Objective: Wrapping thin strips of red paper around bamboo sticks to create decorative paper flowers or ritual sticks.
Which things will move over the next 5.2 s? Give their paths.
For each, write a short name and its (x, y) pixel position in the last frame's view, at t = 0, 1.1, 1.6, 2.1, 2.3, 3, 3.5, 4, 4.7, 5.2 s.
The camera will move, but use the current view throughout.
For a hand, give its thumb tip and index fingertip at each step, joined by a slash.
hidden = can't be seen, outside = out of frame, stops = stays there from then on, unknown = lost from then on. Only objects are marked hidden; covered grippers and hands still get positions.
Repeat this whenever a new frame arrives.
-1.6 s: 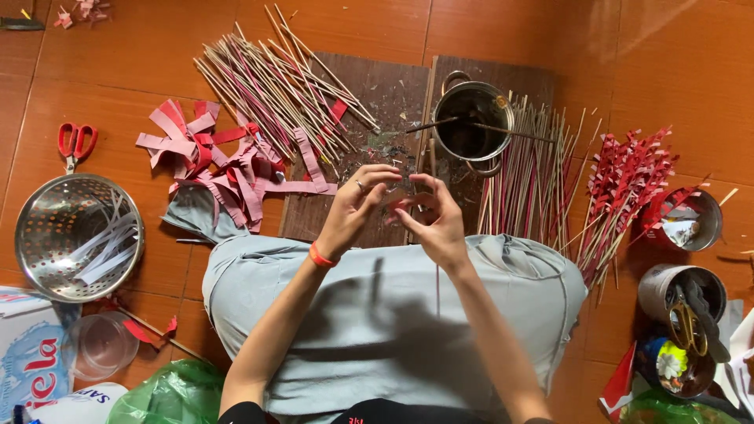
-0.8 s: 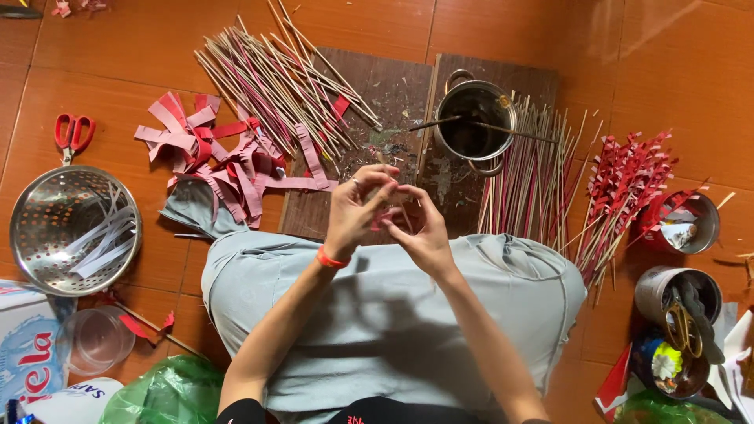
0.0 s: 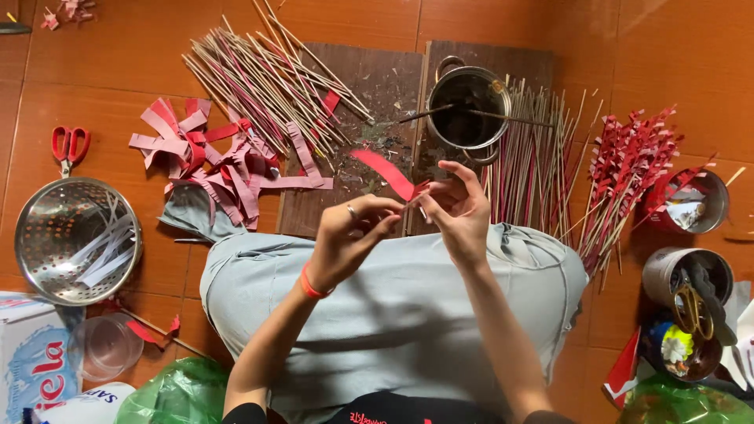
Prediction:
thin bamboo stick: (383, 224) (389, 230) (386, 233) (376, 240) (376, 240) (381, 239) (381, 241) (381, 240) (378, 245) (376, 243)
fringed red paper strip: (386, 172) (410, 187) (412, 188) (416, 208) (420, 211) (406, 202) (410, 204) (408, 197) (421, 200) (418, 208)
left hand: (393, 218)/(399, 205) (402, 232)/(418, 199) (402, 235)/(420, 201) (403, 227)/(418, 197) (402, 230)/(418, 198) (404, 237)/(426, 197) (400, 237)/(430, 200) (402, 232)/(429, 199) (405, 233)/(421, 202) (409, 231)/(419, 204)
right hand: (424, 197)/(441, 164) (442, 209)/(457, 177) (448, 210)/(448, 197) (442, 213)/(442, 204) (445, 214)/(442, 203) (445, 208)/(442, 201) (443, 209)/(440, 198) (442, 205)/(446, 191) (445, 203)/(459, 180) (446, 204)/(463, 178)

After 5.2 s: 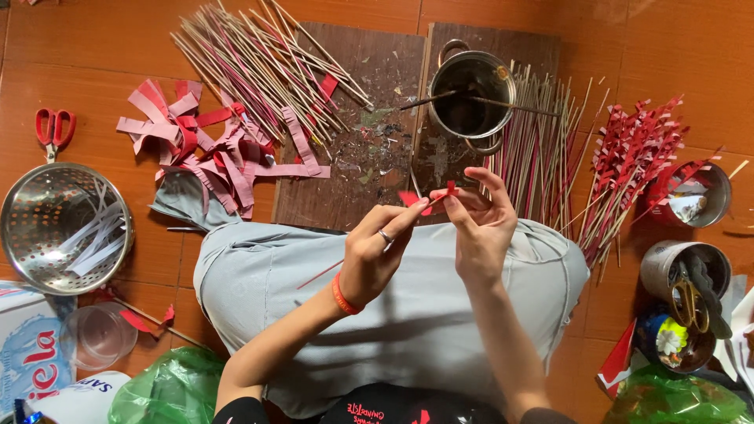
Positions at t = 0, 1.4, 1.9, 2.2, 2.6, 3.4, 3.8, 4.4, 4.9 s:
thin bamboo stick: (377, 238) (400, 229) (401, 227) (397, 220) (395, 216) (394, 214) (390, 210) (392, 201) (391, 191)
fringed red paper strip: (422, 201) (448, 212) (437, 206) (429, 204) (440, 200) (438, 200) (433, 192) (417, 182) (411, 175)
left hand: (412, 226)/(423, 198) (417, 224)/(429, 218) (411, 221)/(422, 213) (406, 215)/(416, 207) (403, 212)/(415, 203) (401, 211)/(412, 201) (395, 209)/(407, 201) (393, 208)/(400, 195) (389, 203)/(394, 184)
right hand: (451, 197)/(468, 170) (456, 192)/(485, 155) (442, 205)/(465, 152) (431, 208)/(460, 154) (436, 204)/(469, 150) (432, 206)/(455, 164) (427, 210)/(452, 161) (415, 213)/(433, 171) (409, 217)/(427, 177)

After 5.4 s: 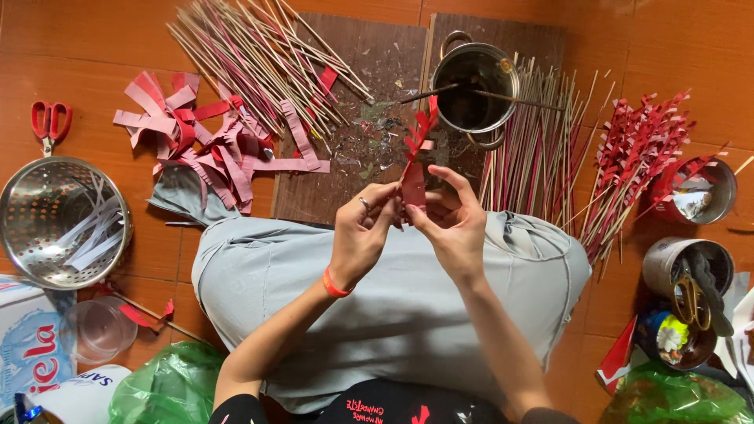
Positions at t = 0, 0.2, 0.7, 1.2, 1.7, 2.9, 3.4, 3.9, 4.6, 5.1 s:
thin bamboo stick: (397, 188) (399, 190) (402, 187) (415, 183) (416, 181) (416, 185) (407, 176) (403, 168) (354, 146) (337, 146)
fringed red paper strip: (413, 163) (418, 165) (417, 151) (439, 144) (448, 145) (448, 142) (429, 125) (422, 118) (338, 96) (311, 97)
left hand: (396, 202)/(404, 186) (397, 201)/(405, 181) (397, 204)/(406, 185) (402, 208)/(411, 183) (399, 204)/(408, 179) (403, 204)/(411, 192) (393, 197)/(402, 183) (390, 196)/(397, 180) (354, 176)/(360, 162) (350, 175)/(355, 161)
right hand: (410, 208)/(432, 167) (410, 209)/(442, 158) (408, 212)/(444, 156) (413, 207)/(444, 160) (417, 204)/(444, 158) (417, 202)/(438, 165) (401, 228)/(406, 195) (408, 225)/(416, 184) (377, 241)/(383, 207) (391, 241)/(377, 214)

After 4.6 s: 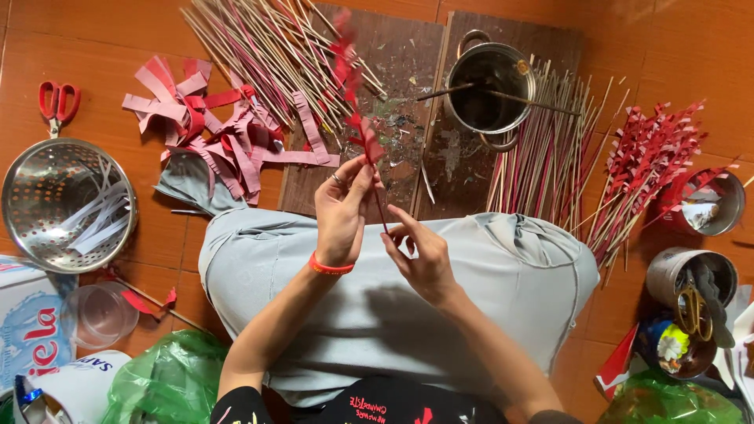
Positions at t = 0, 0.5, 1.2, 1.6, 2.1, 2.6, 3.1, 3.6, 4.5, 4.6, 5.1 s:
thin bamboo stick: (364, 141) (347, 140) (356, 132) (348, 140) (416, 117) (356, 137) (350, 142) (664, 137) hidden hidden hidden
fringed red paper strip: (351, 90) (323, 89) (342, 87) (324, 90) (397, 54) (327, 89) (322, 102) (685, 74) hidden hidden hidden
thin bamboo stick: hidden hidden hidden hidden hidden hidden hidden hidden hidden (580, 182) (667, 186)
left hand: (363, 171)/(369, 158) (360, 170)/(364, 156) (369, 175)/(373, 160) (367, 173)/(380, 161) (370, 176)/(386, 159) (367, 174)/(378, 166) (365, 180)/(376, 175) (389, 182)/(402, 172) (411, 213)/(414, 202) (412, 215)/(415, 203) (405, 223)/(407, 206)
right hand: (382, 238)/(391, 204) (396, 239)/(384, 211) (390, 243)/(367, 230) (398, 244)/(366, 241) (451, 224)/(418, 213) (422, 243)/(392, 234) (426, 245)/(392, 248) (626, 211)/(619, 191) (554, 222)/(558, 219) (563, 223)/(567, 218) (718, 232)/(712, 221)

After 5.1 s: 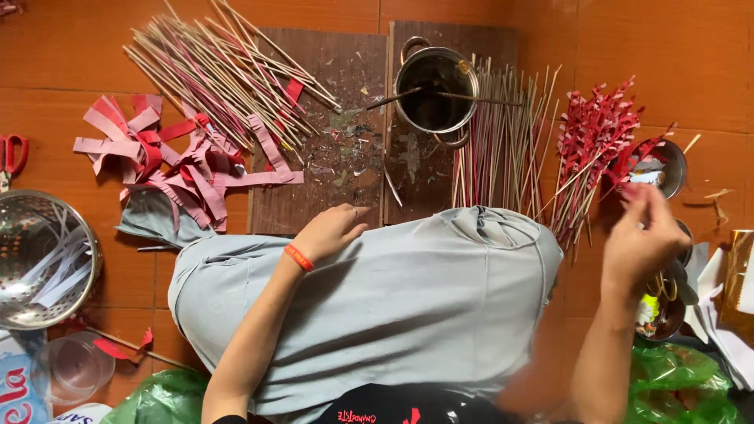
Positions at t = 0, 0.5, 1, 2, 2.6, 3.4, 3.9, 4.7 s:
thin bamboo stick: (595, 159) (448, 149) (458, 163) (378, 186) (422, 227) (422, 221) (405, 201) (374, 237)
fringed red paper strip: (262, 179) (262, 179) (262, 179) (262, 179) (262, 179) (250, 170) (253, 158) (328, 235)
left hand: (365, 228)/(366, 211) (361, 226)/(363, 209) (364, 223)/(358, 218) (389, 222)/(397, 229) (346, 210)/(339, 218) (251, 169)/(243, 169) (249, 157)/(249, 151) (348, 254)/(365, 247)
right hand: (644, 195)/(637, 185) (487, 177)/(484, 167) (502, 201)/(504, 190) (406, 270)/(397, 271) (425, 189)/(407, 202) (424, 189)/(403, 199) (402, 189)/(380, 201) (367, 225)/(336, 242)

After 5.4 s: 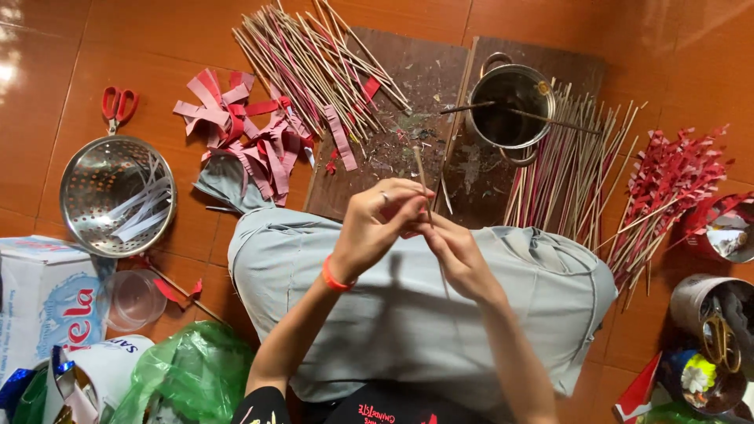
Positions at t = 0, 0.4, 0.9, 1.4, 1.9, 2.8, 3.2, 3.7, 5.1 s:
thin bamboo stick: (431, 224) (403, 213) (435, 246) (440, 261) (438, 254) (439, 265) (438, 263) (438, 267) (407, 247)
fringed red paper strip: (415, 220) (448, 205) (513, 217) (525, 232) (524, 229) (528, 239) (523, 229) (522, 232) (486, 199)
left hand: (415, 200)/(425, 195) (399, 193)/(410, 188) (444, 245)/(457, 231) (451, 258)/(465, 228) (447, 254)/(460, 221) (448, 267)/(480, 216) (443, 262)/(477, 221) (441, 266)/(476, 226) (413, 246)/(434, 203)
right hand: (428, 232)/(406, 231) (465, 216)/(453, 209) (493, 220)/(517, 184) (500, 227)/(525, 190) (497, 238)/(528, 186) (490, 235)/(515, 193) (482, 238)/(516, 193) (489, 231)/(521, 197) (581, 223)/(620, 189)

